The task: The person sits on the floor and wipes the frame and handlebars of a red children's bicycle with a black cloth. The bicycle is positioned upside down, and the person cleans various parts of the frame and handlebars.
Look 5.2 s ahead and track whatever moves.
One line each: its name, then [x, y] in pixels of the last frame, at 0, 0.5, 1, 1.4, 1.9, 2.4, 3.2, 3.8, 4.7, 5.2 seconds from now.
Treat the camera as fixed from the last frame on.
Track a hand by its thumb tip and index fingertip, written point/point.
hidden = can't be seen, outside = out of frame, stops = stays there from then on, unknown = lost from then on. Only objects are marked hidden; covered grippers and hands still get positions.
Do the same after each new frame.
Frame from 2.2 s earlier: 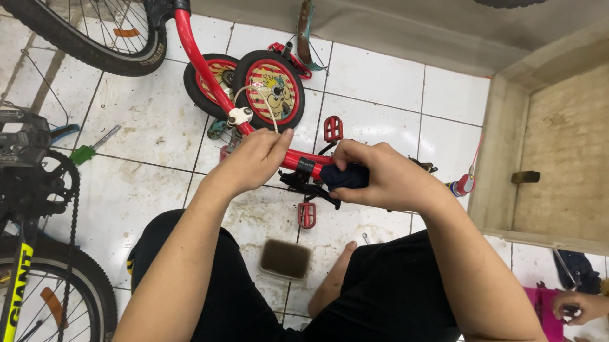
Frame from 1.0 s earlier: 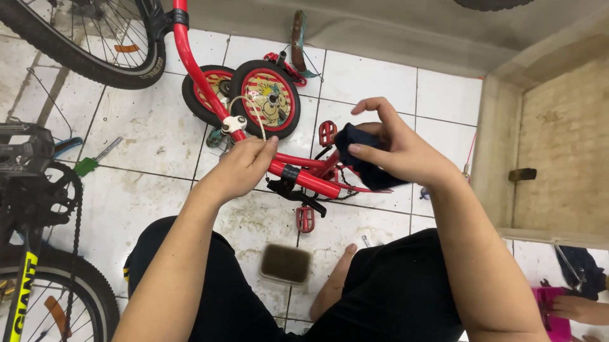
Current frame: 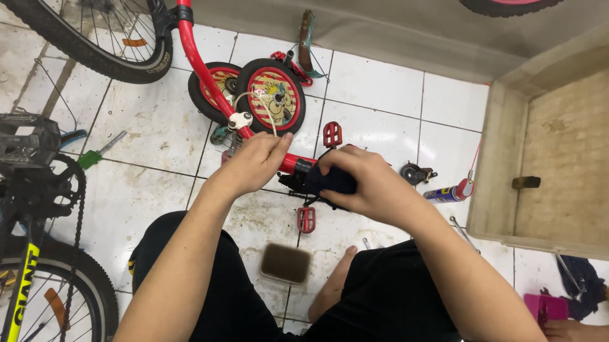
black cloth: [331, 181] [359, 193] [340, 165] [331, 180] [343, 198] [348, 200] [336, 203] [336, 207] [331, 201] [330, 203]
right hand: [323, 194]/[320, 171] [343, 188]/[342, 168] [344, 154]/[342, 145] [318, 187]/[314, 176] [328, 179]/[333, 174] [329, 191]/[337, 181] [312, 177]/[319, 176] [314, 172]/[321, 177] [328, 160]/[329, 170] [330, 160]/[326, 170]

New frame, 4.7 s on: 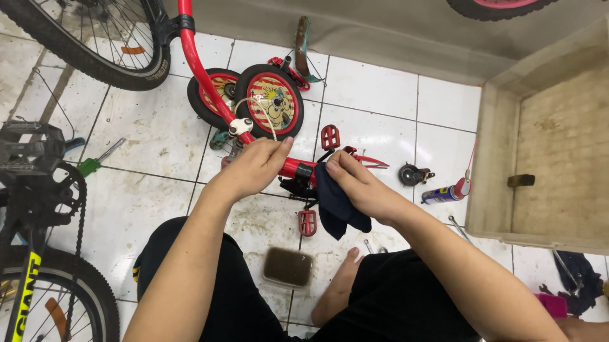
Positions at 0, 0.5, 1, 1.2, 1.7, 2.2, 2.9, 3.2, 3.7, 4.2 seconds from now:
black cloth: [335, 202] [334, 204] [333, 200] [326, 189] [328, 185] [333, 193] [317, 169] [304, 178] [322, 184] [313, 166]
red children's bicycle: [292, 166] [290, 167] [289, 168] [288, 168] [289, 164] [287, 163] [288, 176] [279, 187] [286, 197] [294, 199]
left hand: [289, 139]/[278, 172] [288, 138]/[278, 172] [285, 139]/[277, 171] [284, 139]/[274, 171] [287, 141]/[292, 149] [306, 154]/[288, 173] [296, 153]/[286, 172] [292, 150]/[280, 169] [292, 146]/[288, 145] [304, 153]/[310, 133]
right hand: [331, 162]/[332, 172] [333, 162]/[329, 172] [330, 166]/[331, 165] [322, 182]/[330, 169] [322, 179]/[329, 165] [319, 171]/[323, 163] [331, 187]/[316, 160] [315, 198]/[322, 187] [312, 156]/[322, 160] [315, 176]/[327, 163]

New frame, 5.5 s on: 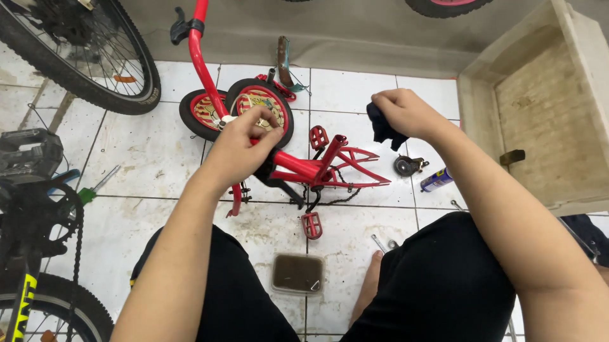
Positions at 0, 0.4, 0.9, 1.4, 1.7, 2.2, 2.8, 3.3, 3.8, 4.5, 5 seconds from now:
black cloth: [383, 126] [317, 134] [257, 150] [286, 169] [258, 174] [278, 174] [287, 174] [313, 171] [274, 171] [257, 172] [305, 173]
red children's bicycle: [295, 166] [282, 169] [253, 174] [244, 174] [270, 178] [255, 178] [258, 178] [261, 177] [255, 174] [272, 171] [270, 174]
left hand: [278, 134]/[277, 128] [232, 148]/[235, 152] [218, 173]/[221, 173] [215, 177]/[224, 179] [219, 162]/[227, 173] [225, 173]/[234, 178] [236, 155]/[227, 182] [239, 165]/[233, 185] [233, 175]/[237, 183] [232, 172]/[235, 181] [232, 168]/[234, 178]
right hand: [368, 108]/[362, 123] [323, 137]/[310, 116] [258, 144]/[251, 138] [295, 168]/[295, 159] [255, 180]/[256, 159] [273, 184]/[275, 163] [286, 183]/[289, 164] [314, 183]/[317, 165] [273, 179]/[272, 161] [257, 178]/[261, 159] [305, 177]/[304, 163]

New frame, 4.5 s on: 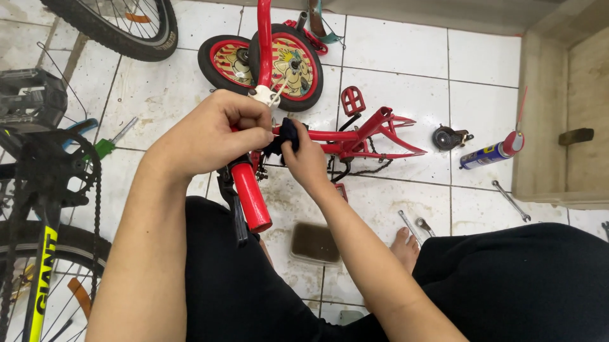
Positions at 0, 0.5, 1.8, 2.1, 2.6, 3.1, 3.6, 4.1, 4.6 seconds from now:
black cloth: [285, 136] [338, 140] [321, 134] [291, 133] [346, 138] [284, 131] [328, 135] [305, 163] [299, 158]
red children's bicycle: [312, 140] [309, 143] [294, 142] [306, 138] [294, 138] [302, 137] [294, 138] [295, 144] [294, 137]
left hand: [263, 137]/[268, 148] [264, 132]/[267, 145] [264, 133]/[268, 144] [267, 131]/[270, 144] [254, 126]/[258, 137] [270, 139]/[267, 149] [267, 134]/[266, 145] [268, 139]/[265, 149] [277, 144]/[278, 150]
right hand: [286, 143]/[291, 121] [338, 145]/[338, 129] [322, 136]/[321, 121] [290, 142]/[292, 123] [345, 145]/[346, 129] [284, 139]/[284, 120] [327, 143]/[328, 128] [306, 168]/[302, 148] [280, 155]/[285, 139]

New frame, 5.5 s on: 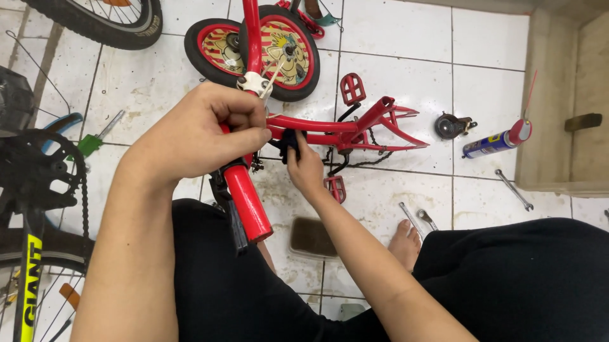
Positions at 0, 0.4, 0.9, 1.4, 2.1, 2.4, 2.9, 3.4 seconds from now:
black cloth: [287, 143] [320, 149] [313, 147] [285, 142] [309, 147] [325, 152] [329, 132] [302, 131]
red children's bicycle: [306, 129] [303, 137] [294, 135] [313, 138] [307, 146] [302, 141] [300, 146] [290, 142]
left hand: [259, 137]/[243, 150] [263, 137]/[243, 150] [261, 138]/[248, 153] [262, 137]/[242, 152] [256, 138]/[264, 141] [259, 115]/[263, 122] [258, 125]/[259, 130] [265, 125]/[259, 139]
right hand: [292, 149]/[296, 126] [322, 149]/[329, 132] [314, 147]/[320, 133] [286, 147]/[288, 131] [310, 152]/[314, 133] [325, 156]/[332, 139] [331, 133]/[331, 118] [298, 132]/[297, 114]

